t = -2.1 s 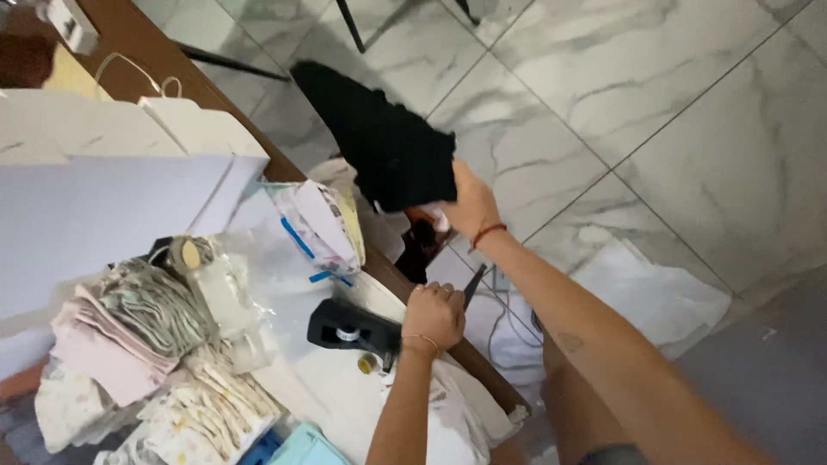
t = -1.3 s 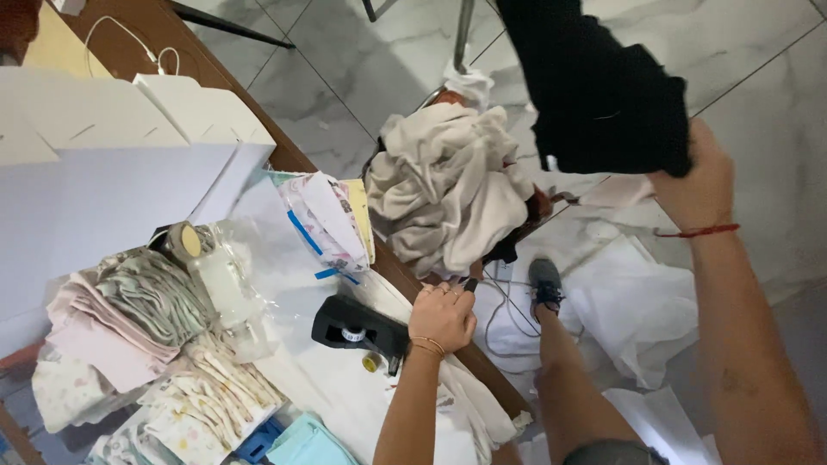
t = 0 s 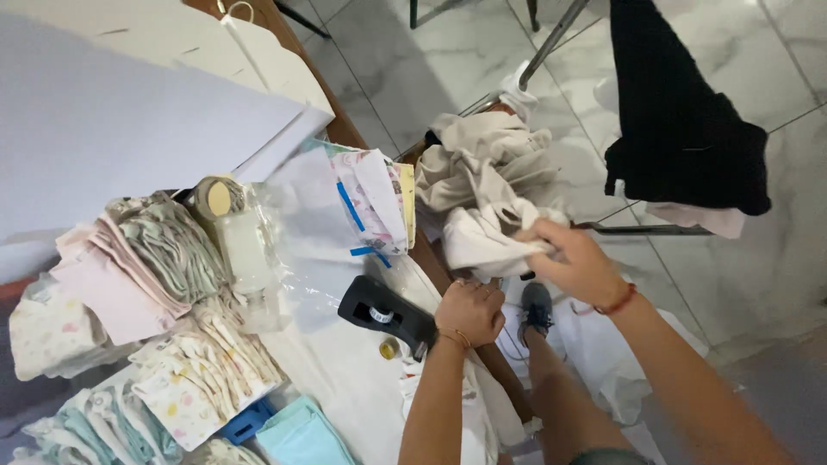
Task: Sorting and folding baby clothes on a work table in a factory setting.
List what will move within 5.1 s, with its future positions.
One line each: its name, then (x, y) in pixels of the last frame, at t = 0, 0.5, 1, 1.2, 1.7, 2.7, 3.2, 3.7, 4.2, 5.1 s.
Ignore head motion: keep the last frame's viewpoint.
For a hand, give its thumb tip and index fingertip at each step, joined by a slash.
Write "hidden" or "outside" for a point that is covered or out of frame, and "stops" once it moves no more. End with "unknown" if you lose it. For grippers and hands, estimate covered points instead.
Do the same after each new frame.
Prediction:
beige long-sleeved baby romper: (498, 239) outside outside outside outside outside outside outside outside outside
left hand: (498, 309)/(491, 307) outside/(473, 387) outside outside outside/(248, 460) outside outside outside outside (350, 452)/(345, 452)
right hand: (520, 256)/(521, 251) outside outside outside (406, 433)/(403, 409) outside outside outside outside (352, 452)/(338, 454)

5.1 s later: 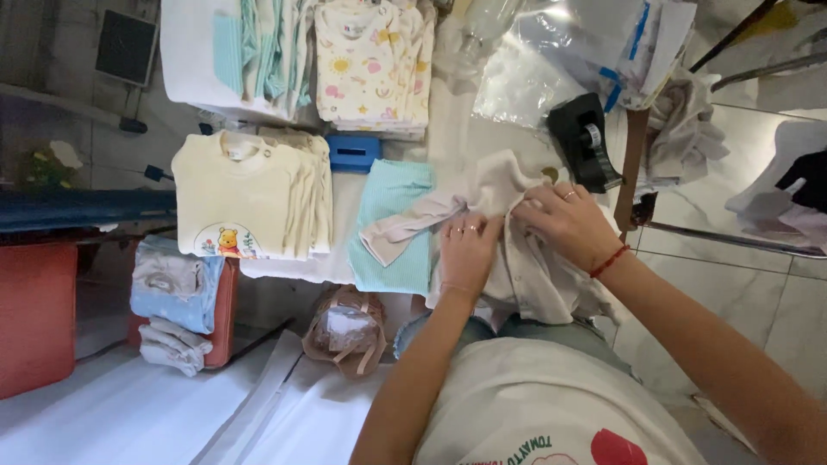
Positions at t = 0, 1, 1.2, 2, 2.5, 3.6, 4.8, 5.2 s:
beige long-sleeved baby romper: (514, 248) (523, 242) (529, 240) (541, 264) (556, 280) (510, 249) (510, 256) (503, 255)
left hand: (496, 227)/(498, 223) (507, 221)/(497, 215) (508, 224)/(498, 215) (540, 279)/(539, 266) (553, 294)/(529, 279) (506, 259)/(494, 251) (494, 280)/(488, 265) (472, 271)/(476, 272)
right hand: (524, 221)/(517, 212) (524, 208)/(520, 206) (524, 217)/(526, 210) (544, 276)/(558, 277) (562, 296)/(558, 289) (527, 270)/(522, 269) (536, 260)/(532, 255) (534, 264)/(528, 255)

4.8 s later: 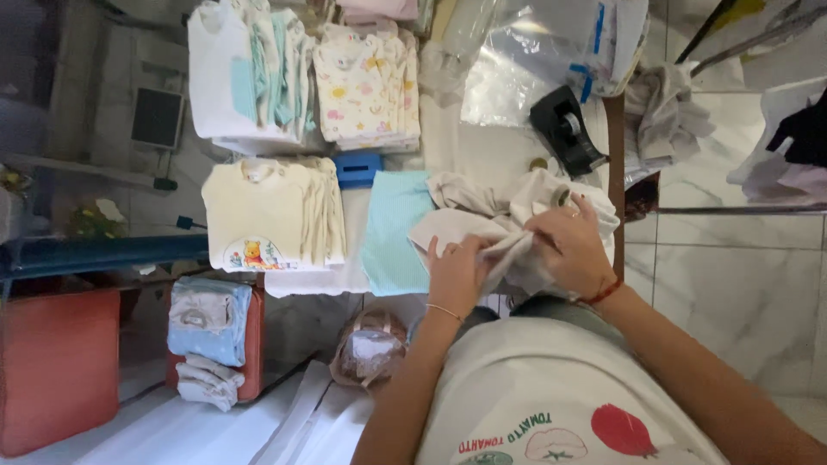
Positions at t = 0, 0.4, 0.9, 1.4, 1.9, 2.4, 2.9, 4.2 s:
left hand: (495, 259)/(487, 247) (474, 253)/(477, 254) (481, 249)/(473, 243) (488, 259)/(489, 248) (494, 260)/(479, 248) (491, 260)/(489, 255) (473, 251)/(472, 247) (483, 261)/(475, 246)
right hand: (532, 237)/(526, 231) (529, 238)/(521, 230) (497, 272)/(499, 274) (493, 260)/(502, 255) (495, 262)/(496, 254) (504, 268)/(503, 261) (519, 260)/(507, 266) (487, 262)/(496, 252)

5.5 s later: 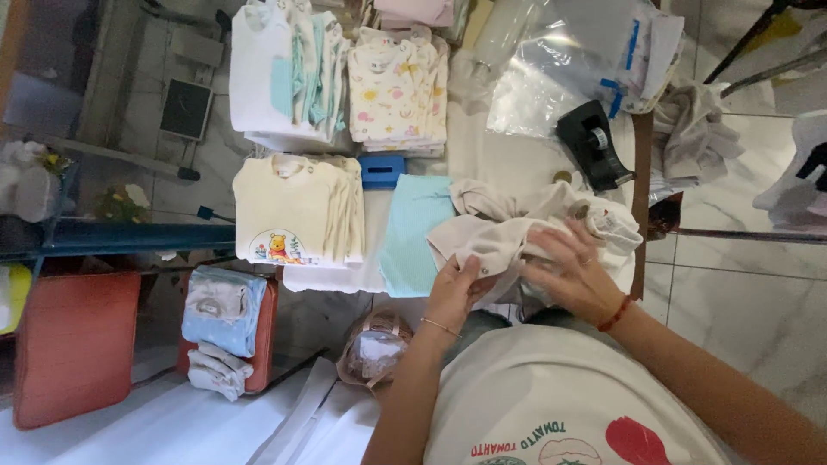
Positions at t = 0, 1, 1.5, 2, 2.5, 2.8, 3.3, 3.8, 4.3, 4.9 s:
left hand: (476, 254)/(479, 247) (465, 269)/(467, 274) (471, 267)/(472, 273) (483, 279)/(477, 271) (488, 293)/(476, 295) (489, 292)/(478, 299) (491, 297)/(476, 299) (481, 300)/(465, 293) (470, 297)/(455, 287) (461, 290)/(448, 287)
right hand: (525, 273)/(517, 268) (498, 281)/(490, 279) (494, 281)/(499, 282) (501, 286)/(508, 277) (503, 295)/(520, 284) (502, 301)/(504, 299) (501, 299)/(509, 292) (534, 282)/(535, 280) (576, 259)/(592, 250) (578, 257)/(591, 256)

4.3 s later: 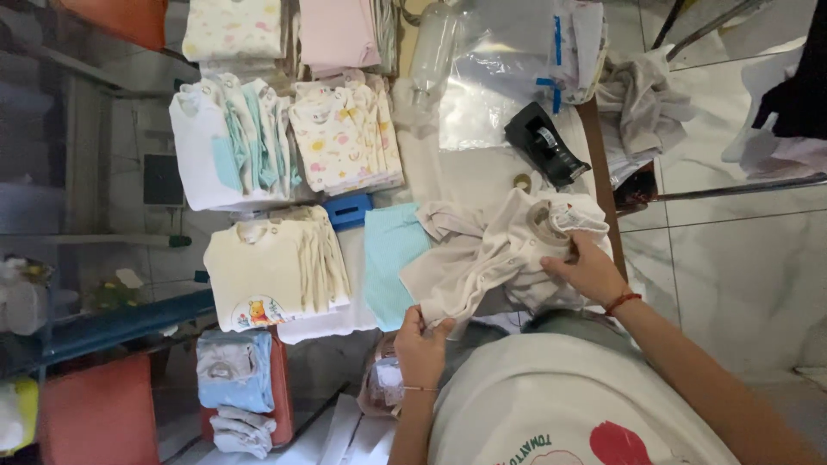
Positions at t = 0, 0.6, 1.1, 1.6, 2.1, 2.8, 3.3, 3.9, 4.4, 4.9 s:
beige long-sleeved baby romper: (494, 253) (491, 251) (490, 252) (490, 252) (494, 249) (504, 261) (520, 271) (510, 276) (508, 278) (501, 275)
left hand: (451, 322)/(435, 315) (443, 315)/(431, 314) (454, 313)/(438, 307) (454, 310)/(445, 307) (460, 309)/(444, 311) (492, 226)/(497, 214) (442, 245)/(438, 243) (439, 307)/(452, 274) (457, 305)/(459, 276) (418, 282)/(406, 267)
right hand: (546, 263)/(561, 250) (546, 261)/(560, 257) (458, 325)/(449, 297) (453, 309)/(455, 301) (459, 309)/(463, 306) (542, 279)/(553, 265) (614, 294)/(602, 284) (576, 290)/(573, 266) (560, 290)/(553, 252) (582, 285)/(576, 279)

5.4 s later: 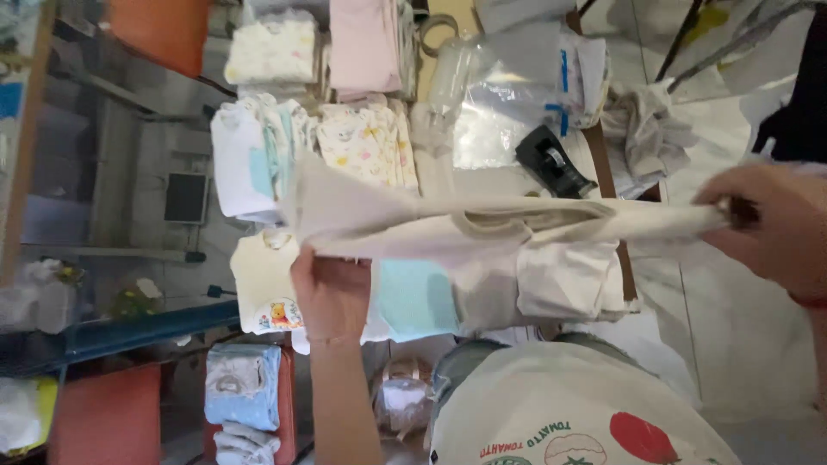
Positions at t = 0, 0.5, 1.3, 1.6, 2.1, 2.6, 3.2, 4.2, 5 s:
beige long-sleeved baby romper: (498, 232) (518, 245) (526, 244) (521, 240) (520, 256) (529, 243) (509, 250) stops
left hand: (314, 246)/(327, 216) (396, 334)/(391, 324) (395, 332)/(385, 319) (488, 326)/(491, 282) (486, 335)/(492, 336) (524, 289)/(542, 299) (493, 305)/(474, 282) (385, 325)/(372, 327) (393, 309)/(382, 287)
right hand: (692, 228)/(695, 205) (624, 305)/(620, 301) (720, 260)/(760, 243) (723, 258)/(742, 258) (776, 258)/(781, 266) (650, 308)/(649, 289) (569, 284)/(558, 265) (509, 338)/(510, 327) (489, 332)/(477, 325)

